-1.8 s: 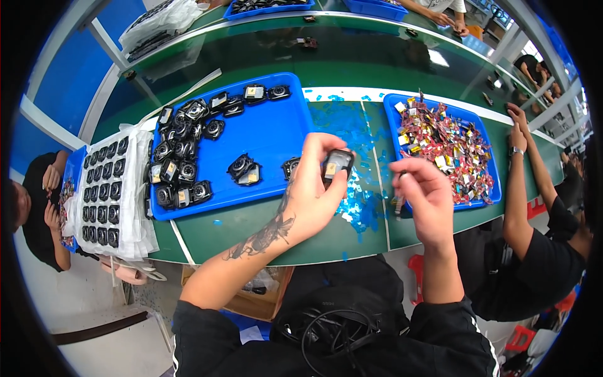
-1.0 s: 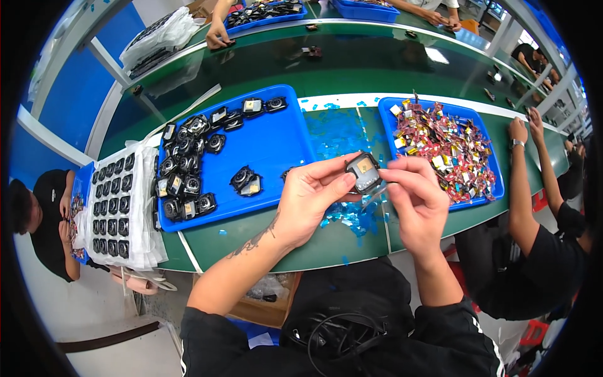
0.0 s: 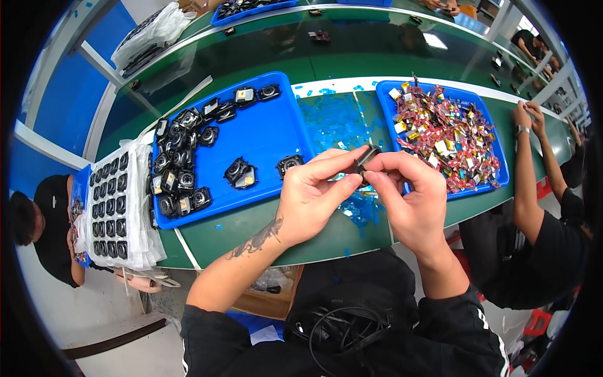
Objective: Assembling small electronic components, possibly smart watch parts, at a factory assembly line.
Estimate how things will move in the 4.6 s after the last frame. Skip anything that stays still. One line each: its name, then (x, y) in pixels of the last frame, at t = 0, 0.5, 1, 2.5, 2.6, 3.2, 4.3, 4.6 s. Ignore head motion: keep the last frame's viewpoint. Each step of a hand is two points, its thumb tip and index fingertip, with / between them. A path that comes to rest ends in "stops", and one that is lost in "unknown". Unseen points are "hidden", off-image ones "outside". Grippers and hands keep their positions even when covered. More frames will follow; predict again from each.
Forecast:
black watch case: (367, 157) (373, 170) (360, 161) (362, 185) (366, 182) (372, 167) (343, 66) (370, 60)
red circuit board with battery: (366, 184) (366, 187) (349, 197) (364, 187) (364, 188) (367, 180) (336, 64) (365, 59)
black watch case: (236, 170) (236, 170) (236, 170) (236, 170) (236, 170) (236, 170) (244, 151) (289, 132)
left hand: (355, 182)/(366, 150) (355, 180)/(363, 155) (341, 170)/(336, 146) (366, 199)/(368, 187) (367, 198)/(370, 183) (362, 190)/(372, 163) (246, 148)/(242, 143) (293, 129)/(292, 121)
right hand: (372, 175)/(373, 169) (371, 172)/(395, 172) (349, 196)/(352, 173) (380, 194)/(391, 177) (379, 193)/(391, 176) (376, 183)/(394, 166) (342, 68)/(354, 56) (305, 132)/(306, 129)

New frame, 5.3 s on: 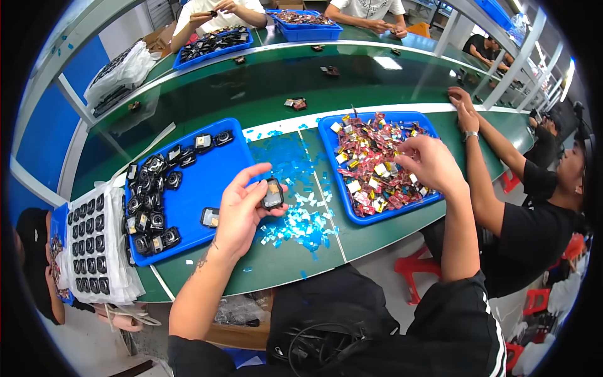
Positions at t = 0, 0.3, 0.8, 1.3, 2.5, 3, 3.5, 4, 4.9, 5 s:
black watch case: (271, 193) (273, 190) (269, 195) (265, 204) (254, 201) (269, 203) (270, 187) (269, 188) (268, 188) (273, 197)
red circuit board with battery: hidden (406, 168) (293, 230) (267, 231) (262, 208) (260, 216) (262, 209) (261, 210) (273, 212) (278, 225)
left hand: (267, 181)/(274, 168) (278, 192)/(280, 166) (304, 218)/(309, 194) (308, 221)/(306, 211) (300, 208)/(297, 202) (299, 203)/(306, 185) (292, 201)/(292, 167) (295, 204)/(296, 170) (286, 202)/(298, 186) (295, 213)/(305, 195)
right hand: (400, 161)/(404, 155) (408, 163)/(411, 161) (352, 203)/(351, 191) (312, 205)/(319, 199) (316, 212)/(316, 205) (328, 195)/(331, 187) (302, 195)/(303, 189) (300, 194)/(301, 188) (315, 200)/(314, 194) (314, 204)/(313, 202)

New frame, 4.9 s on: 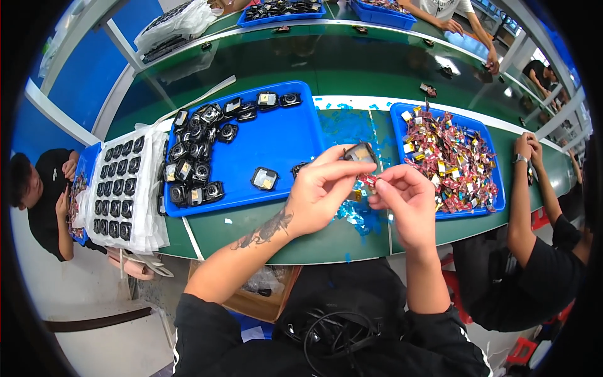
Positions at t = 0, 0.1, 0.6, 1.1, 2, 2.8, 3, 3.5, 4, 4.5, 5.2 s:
black watch case: (361, 156) (363, 167) (373, 200) (375, 170) (358, 73) (380, 83) stops
red circuit board with battery: (366, 184) (368, 198) (376, 181) (370, 175) (354, 70) (376, 80) stops
black watch case: (265, 179) (265, 179) (265, 179) (265, 179) hidden (355, 145) (351, 144) (372, 173) (364, 157) (362, 156) (352, 155)
red circuit board with battery: hidden hidden hidden hidden hidden hidden (431, 115) (387, 173) (386, 183) (384, 178) (381, 164)
left hand: (351, 178)/(367, 164) (357, 191)/(373, 175) (366, 200)/(369, 194) (365, 194)/(375, 163) (280, 173)/(286, 147) (354, 139)/(358, 123) (361, 155)/(370, 125) (375, 184)/(386, 176) (383, 191)/(383, 180) (383, 187)/(381, 178) (379, 174)/(377, 170)
right hand: (380, 182)/(380, 176) (379, 186)/(378, 184) (381, 197)/(383, 189) (376, 188)/(391, 173) (357, 80)/(366, 68) (413, 144)/(412, 139) (439, 112)/(439, 112) (393, 156)/(382, 157) (396, 170)/(394, 160) (388, 170)/(393, 167) (393, 184)/(396, 176)

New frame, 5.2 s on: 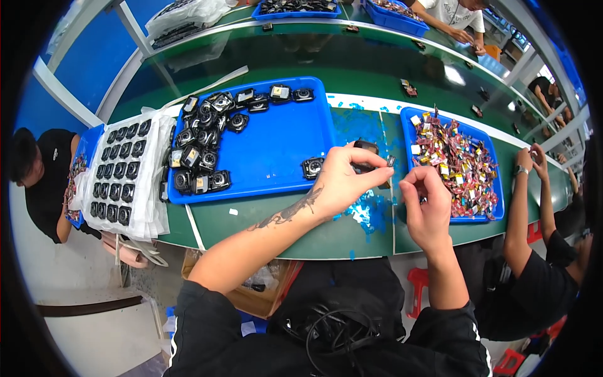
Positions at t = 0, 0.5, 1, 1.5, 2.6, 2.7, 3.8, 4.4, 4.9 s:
black watch case: (365, 154) (371, 147) (386, 157) (391, 161) (383, 182) (387, 173) (387, 157) (366, 88) (382, 85)
red circuit board with battery: (390, 165) (399, 188) (385, 181) (388, 185) (393, 173) (397, 172) (398, 158) (368, 84) (380, 82)
black watch case: (313, 168) (313, 168) (313, 168) (313, 168) (313, 168) (313, 168) (313, 168) (321, 146) (367, 140)
left hand: (388, 175)/(386, 171) (379, 164)/(391, 148) (382, 175)/(392, 145) (384, 177)/(396, 146) (388, 188)/(392, 180) (388, 185)/(395, 164) (384, 172)/(388, 140) (317, 157)/(314, 142) (368, 163)/(374, 126)
right hand: (400, 185)/(404, 178) (419, 173)/(417, 167) (392, 168)/(395, 162) (393, 165)/(407, 163) (397, 187)/(408, 176) (396, 184)/(409, 174) (392, 169)/(405, 146) (370, 87)/(380, 78) (368, 150)/(364, 142)

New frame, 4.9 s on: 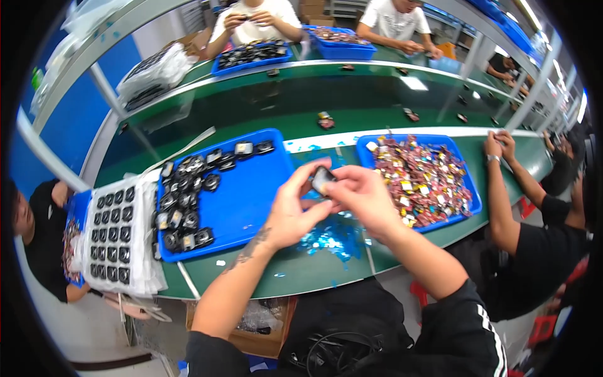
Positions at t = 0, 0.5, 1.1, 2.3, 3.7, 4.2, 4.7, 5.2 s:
black watch case: (323, 180) (331, 193) (317, 186) (318, 191) (339, 208) (343, 189) stops
left hand: (329, 200)/(329, 165) (336, 195)/(335, 195) (321, 187)/(319, 187) (321, 186)/(331, 184) (344, 205)/(352, 198) (343, 205)/(349, 178) (343, 207)/(351, 179) (340, 201)/(343, 167)
right hand: (329, 187)/(325, 181) (407, 326)/(395, 310) (441, 376)/(416, 370) (455, 181)/(455, 174) (363, 208)/(362, 199) (349, 200)/(350, 193) (351, 200)/(353, 195) (363, 194)/(373, 186)

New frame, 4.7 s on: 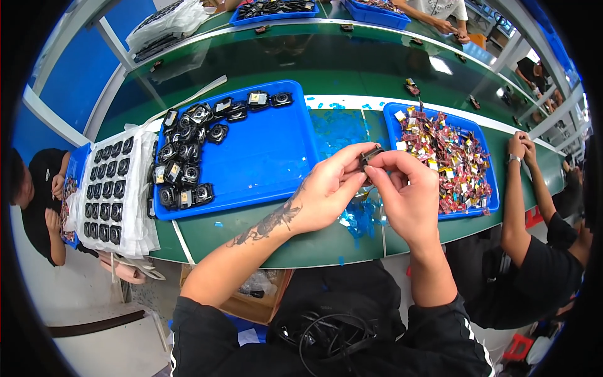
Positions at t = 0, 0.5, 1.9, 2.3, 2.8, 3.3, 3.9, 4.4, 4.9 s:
black watch case: (372, 157) (371, 154) (368, 179) (375, 180) (374, 177) (346, 82) (351, 80) stops
red circuit board with battery: (368, 182) (376, 181) (379, 193) (376, 190) (376, 193) (342, 79) (346, 77) stops
blue plastic tray of watch cases: (236, 150) (236, 150) (236, 150) (236, 150) (236, 150) (236, 150) (236, 150) (229, 167) (231, 158)
black watch case: (281, 100) (281, 100) (281, 100) (281, 100) (281, 100) (281, 100) (281, 100) (281, 100) (296, 124)
black watch case: (258, 99) (258, 99) (258, 99) (258, 99) (258, 99) (256, 102) (255, 104) (272, 122) (269, 128)
left hand: (363, 177)/(376, 146) (363, 169)/(370, 131) (368, 195)/(378, 189) (369, 194)/(384, 172) (370, 189)/(386, 158) (286, 116)/(278, 79) (268, 131)/(253, 109) (228, 121)/(210, 100) (239, 145)/(219, 118)
right hand: (374, 169)/(377, 165) (389, 165)/(401, 158) (390, 194)/(394, 182) (385, 187)/(397, 172) (380, 184)/(394, 157) (351, 88)/(355, 73) (329, 77)/(338, 72) (310, 145)/(320, 118) (292, 150)/(308, 123)

